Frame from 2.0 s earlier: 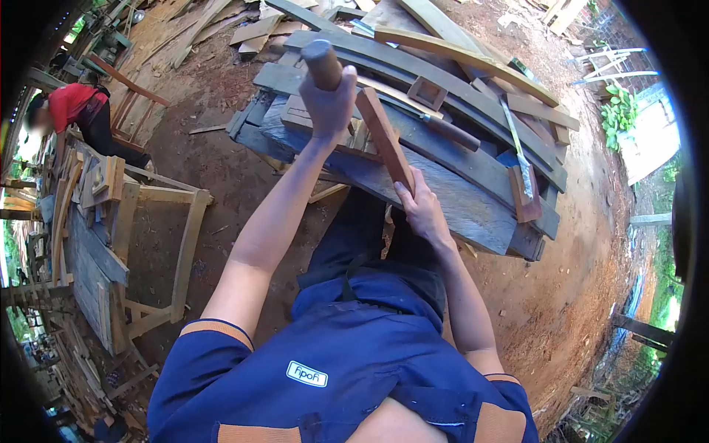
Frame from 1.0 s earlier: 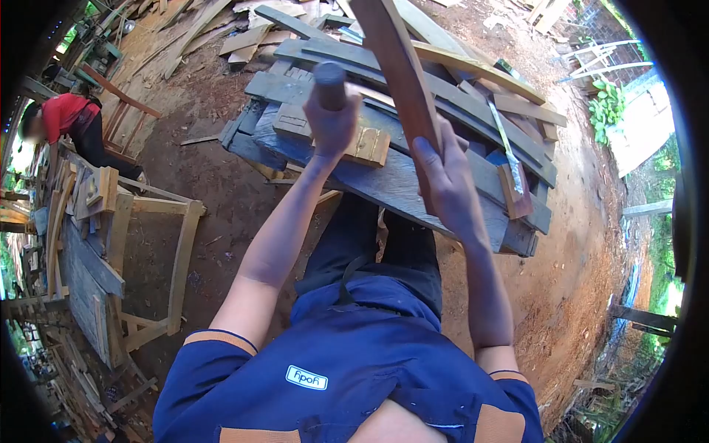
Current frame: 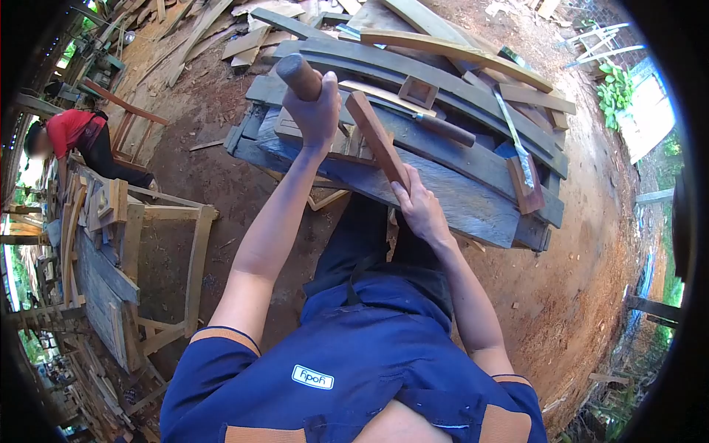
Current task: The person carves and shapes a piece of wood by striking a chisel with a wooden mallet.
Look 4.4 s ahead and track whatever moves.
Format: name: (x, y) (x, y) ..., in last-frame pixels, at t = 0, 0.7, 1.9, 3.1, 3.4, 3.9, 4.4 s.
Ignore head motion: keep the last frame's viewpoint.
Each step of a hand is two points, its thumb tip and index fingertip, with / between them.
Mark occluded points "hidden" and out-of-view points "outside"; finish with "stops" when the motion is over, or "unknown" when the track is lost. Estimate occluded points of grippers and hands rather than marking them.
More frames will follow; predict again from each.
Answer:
wooden-handled chisel: (307, 84) (335, 90) (305, 75) (342, 85) (357, 97) (318, 93) (299, 87)
reddish wooden mallet stick: (373, 120) (350, 64) (383, 144) (424, 82) (365, 69) (389, 112) (382, 146)
left hand: (331, 76)/(324, 80) (357, 81)/(343, 72) (327, 60)/(324, 70) (363, 80)/(349, 70) (378, 90)/(365, 80) (340, 83)/(330, 89) (324, 70)/(316, 80)

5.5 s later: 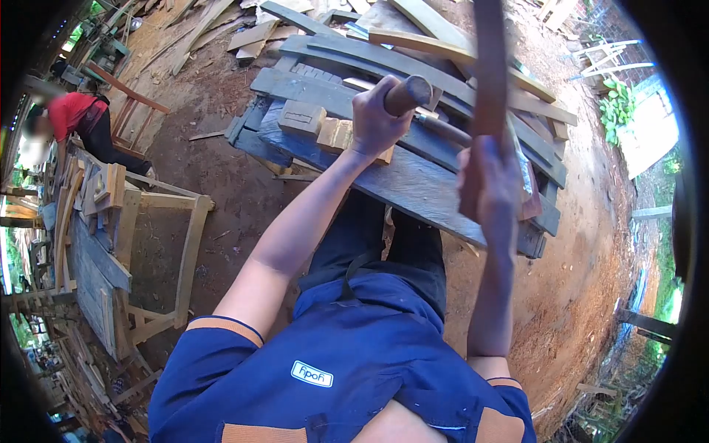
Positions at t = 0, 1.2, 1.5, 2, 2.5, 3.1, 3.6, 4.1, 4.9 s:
wooden-handled chisel: (402, 99) (317, 80) (290, 117) (311, 82) (316, 77) (323, 65) (316, 75) (280, 93) (288, 92)
reddish wooden mallet stick: (490, 94) (392, 127) (383, 142) stops
left hand: (412, 100)/(402, 93) (338, 76)/(331, 79) (312, 93)/(299, 97) (335, 71)/(328, 75) (339, 68)/(332, 73) (344, 56)/(340, 62) (332, 45)/(323, 50) (246, 60)/(254, 71) (273, 59)/(248, 62)
right hand: (484, 139)/(475, 131) (409, 176)/(419, 151) (400, 188)/(412, 166) (400, 188)/(412, 166) (399, 189)/(411, 167) stops

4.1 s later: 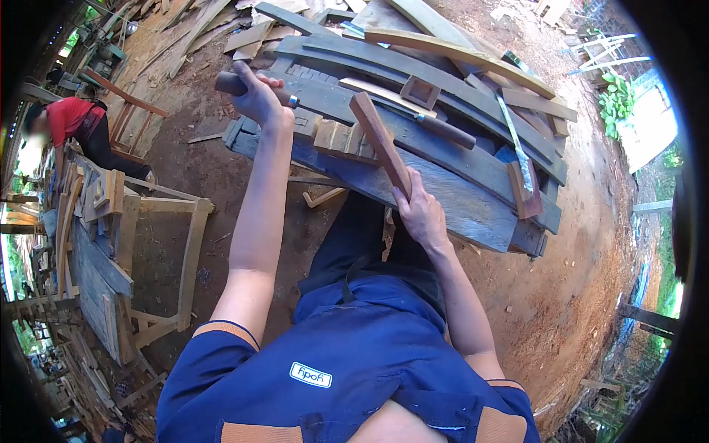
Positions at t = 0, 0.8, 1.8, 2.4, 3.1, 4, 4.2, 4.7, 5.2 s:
wooden-handled chisel: (275, 96) (283, 95) (320, 66) (302, 77) (271, 106) (291, 85) (293, 86) (297, 82) (298, 75)
reddish wooden mallet stick: (382, 143) (382, 143) (411, 50) (368, 58) (381, 141) stops
left hand: (239, 64)/(248, 74) (267, 63)/(242, 66) (340, 53)/(314, 50) (316, 59)/(288, 56) (239, 82)/(240, 94) (289, 47)/(277, 57) (289, 47)/(277, 58) (296, 44)/(284, 56) (308, 48)/(286, 50)
right hand: (397, 191)/(409, 170) (396, 191)/(408, 172) (411, 90)/(418, 50) (398, 118)/(400, 75) (398, 186)/(406, 165) stops

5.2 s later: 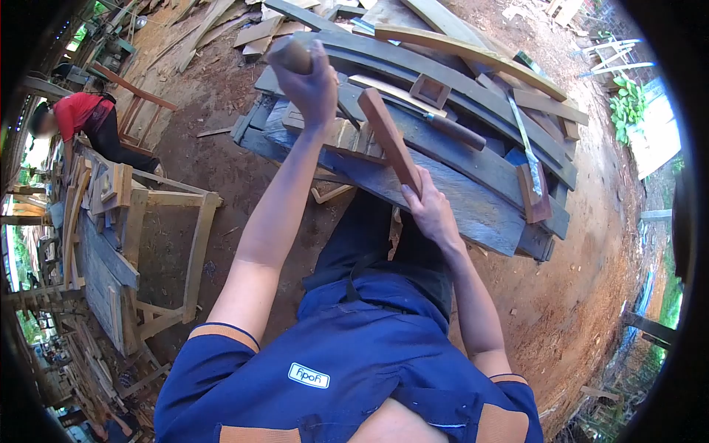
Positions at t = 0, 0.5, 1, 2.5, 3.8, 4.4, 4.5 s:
wooden-handled chisel: (306, 72) (367, 71) (332, 60) (293, 78) (282, 89) (288, 120) (286, 110)
reddish wooden mallet stick: (391, 138) (373, 51) (403, 67) (392, 144) (391, 123) (391, 142) (390, 143)
left hand: (316, 45)/(294, 46) (390, 58)/(366, 51) (353, 50)/(334, 47) (301, 48)/(287, 57) (276, 64)/(264, 71) (252, 99)/(253, 110) (252, 80)/(252, 93)
right hand: (408, 188)/(418, 167) (428, 116)/(436, 77) (425, 135)/(433, 101) (408, 192)/(417, 171) (408, 174)/(414, 155) (405, 189)/(416, 168) (404, 189)/(415, 169)

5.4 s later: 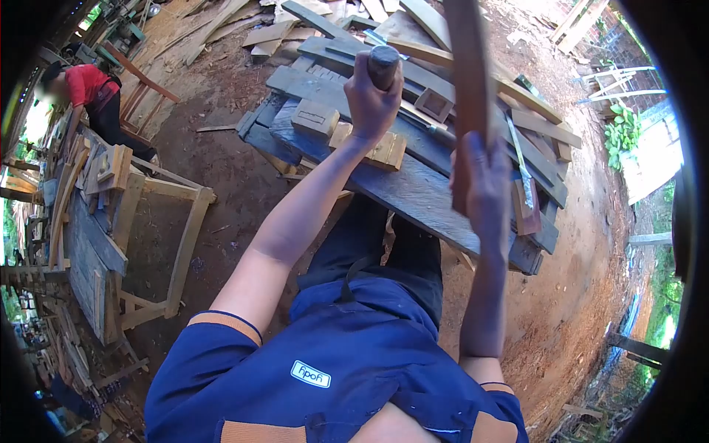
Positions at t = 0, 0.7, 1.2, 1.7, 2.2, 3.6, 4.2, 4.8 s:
wooden-handled chisel: (382, 70) (343, 67) (295, 133) (296, 88) (315, 69) (295, 110) (311, 83) (328, 72)
reddish wooden mallet stick: (471, 89) (424, 91) (392, 150) (390, 150) (391, 150) (395, 146) (395, 146) (405, 124)
left hand: (400, 66)/(382, 61) (363, 59)/(347, 57) (262, 115)/(266, 125) (288, 55)/(279, 62) (333, 49)/(319, 56) (271, 82)/(258, 91) (312, 48)/(304, 63) (346, 49)/(332, 55)
right hand: (472, 134)/(467, 119) (431, 153)/(437, 129) (403, 194)/(408, 183) (403, 196)/(410, 181) (402, 196)/(409, 182) (404, 191)/(410, 181) (404, 191)/(410, 182) unknown

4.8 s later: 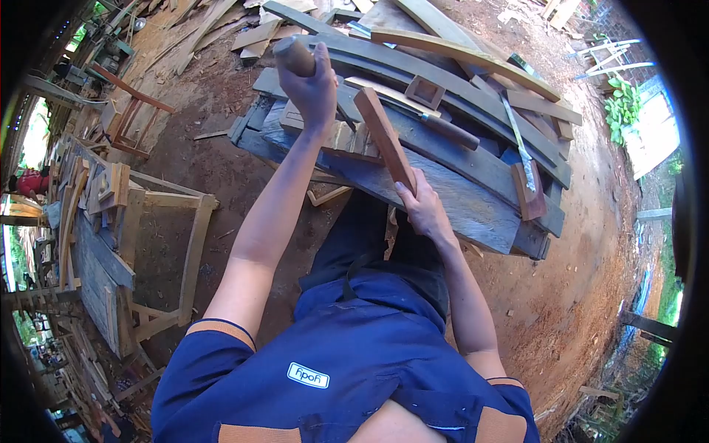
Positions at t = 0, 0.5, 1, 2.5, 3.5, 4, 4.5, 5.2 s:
wooden-handled chisel: (306, 71) (313, 64) (356, 64) (293, 92) (338, 68) (285, 103) (287, 119) (297, 94)
reddish wooden mallet stick: (392, 115) (398, 89) (432, 50) (390, 145) (366, 60) (387, 146) stops
left hand: (322, 46)/(308, 53) (329, 48)/(307, 43) (375, 58)/(355, 57) (291, 55)/(280, 70) (363, 61)/(340, 56) (266, 71)/(255, 81) (252, 109)/(259, 118) (300, 58)/(287, 71)

